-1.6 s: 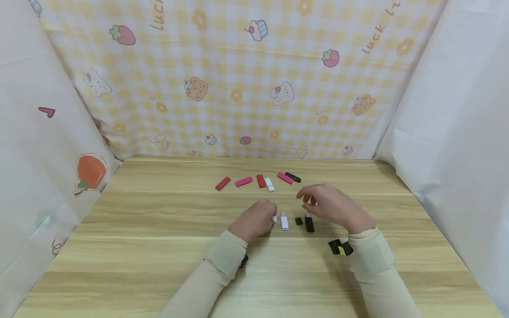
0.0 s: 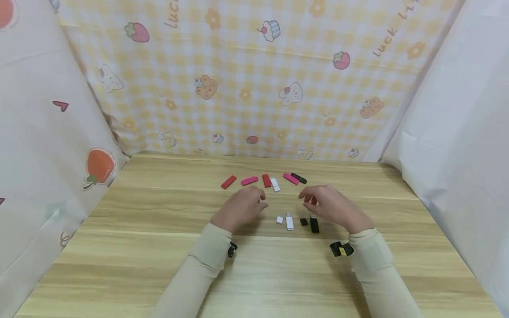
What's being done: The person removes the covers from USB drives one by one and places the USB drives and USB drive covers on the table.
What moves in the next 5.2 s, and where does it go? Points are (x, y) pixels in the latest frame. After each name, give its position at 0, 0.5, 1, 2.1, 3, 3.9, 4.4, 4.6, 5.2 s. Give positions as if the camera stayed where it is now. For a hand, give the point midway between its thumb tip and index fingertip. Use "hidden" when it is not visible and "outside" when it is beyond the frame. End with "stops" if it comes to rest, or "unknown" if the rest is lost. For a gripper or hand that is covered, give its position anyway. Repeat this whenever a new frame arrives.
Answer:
rounded black USB drive: (301, 179) (301, 179) (301, 179) (292, 175) (291, 169) (267, 186) (265, 189) (266, 190) (268, 193)
rounded black USB cap: (293, 175) (293, 175) (293, 175) hidden hidden (257, 190) stops
left hand: (264, 205) (260, 201) (260, 201) (260, 202) (258, 201) stops
right hand: (301, 203) (301, 191) (302, 175) (288, 176) (286, 171) (263, 190) (262, 194) (262, 194) (265, 197)

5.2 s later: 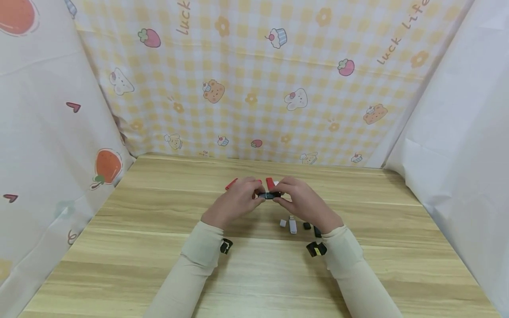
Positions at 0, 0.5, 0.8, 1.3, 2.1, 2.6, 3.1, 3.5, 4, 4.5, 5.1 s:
rounded black USB drive: (273, 195) (273, 195) (274, 195) (274, 195) (276, 194) (274, 196) (271, 205) (267, 214) hidden hidden (268, 222)
rounded black USB cap: (262, 195) (261, 195) (261, 196) (261, 195) (256, 194) (254, 192) (254, 192) (253, 192) (254, 192) (253, 192) (252, 204)
left hand: (262, 199) (261, 201) (261, 201) (261, 200) (257, 198) (255, 196) (254, 196) (254, 196) (254, 196) (254, 197) (251, 208)
right hand: (270, 199) (270, 200) (270, 200) (271, 199) (274, 198) (274, 201) (271, 212) (266, 220) (264, 228) (264, 227) (281, 205)

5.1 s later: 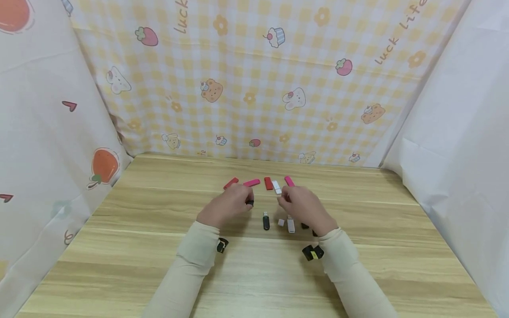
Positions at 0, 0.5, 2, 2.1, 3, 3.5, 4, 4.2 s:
rounded black USB cap: (251, 203) (255, 213) (256, 218) stops
left hand: (249, 208) (252, 216) (250, 224) (250, 224) (248, 208) (249, 200) (244, 195) (242, 193)
right hand: (279, 204) (286, 200) (299, 195) (299, 194) (300, 191) (299, 184) (286, 179) (285, 180)

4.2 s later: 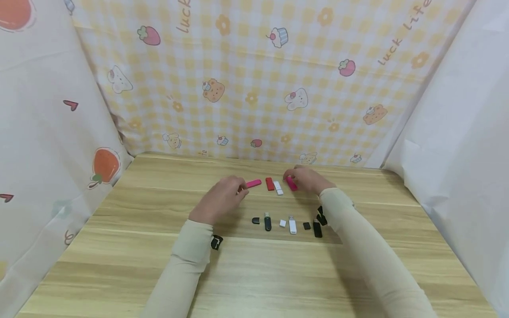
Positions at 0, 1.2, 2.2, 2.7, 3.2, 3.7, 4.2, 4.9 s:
pink USB drive: (293, 185) (291, 183) (261, 187) (261, 189) (262, 189) (264, 189) (266, 188) (284, 180)
pink USB cap: (289, 179) (285, 182) (253, 188) (252, 190) (252, 189) (254, 188) (256, 188) (235, 180)
left hand: (244, 194) (244, 193) (253, 190) (253, 193) (253, 192) (255, 191) (256, 192) (227, 182)
right hand: (286, 181) (290, 185) (261, 192) (257, 193) (256, 192) (260, 191) (262, 191) (287, 185)

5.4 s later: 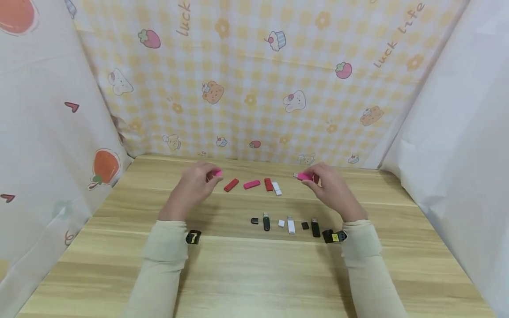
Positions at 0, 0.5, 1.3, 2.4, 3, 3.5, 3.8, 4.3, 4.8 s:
pink USB drive: (305, 177) (276, 183) (247, 203) hidden hidden (240, 220) stops
pink USB cap: (219, 174) (233, 179) (230, 177) (230, 177) (228, 181) (226, 187) (223, 193) (226, 206) hidden
left hand: (218, 176) (233, 181) (230, 180) (231, 181) (230, 185) (227, 191) (224, 198) (222, 213) (227, 220)
right hand: (300, 181) (275, 190) (243, 208) (236, 225) (236, 219) (250, 192) (262, 185) (275, 179) (274, 182)

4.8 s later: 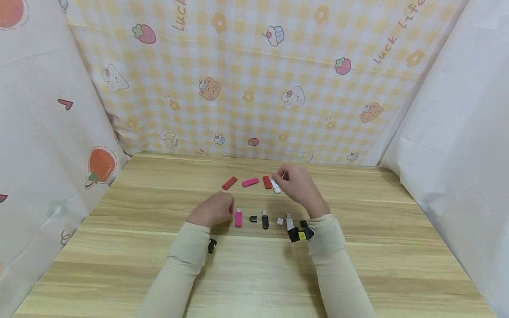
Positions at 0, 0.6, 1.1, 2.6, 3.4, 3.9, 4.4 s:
white capped USB drive: (275, 186) (275, 186) (275, 186) (271, 196) stops
left hand: (225, 218) (226, 221) (228, 209) (234, 207) (235, 208) (235, 207) (236, 202)
right hand: (272, 180) (273, 181) (276, 179) (263, 201) (273, 198) (269, 201) (270, 197)

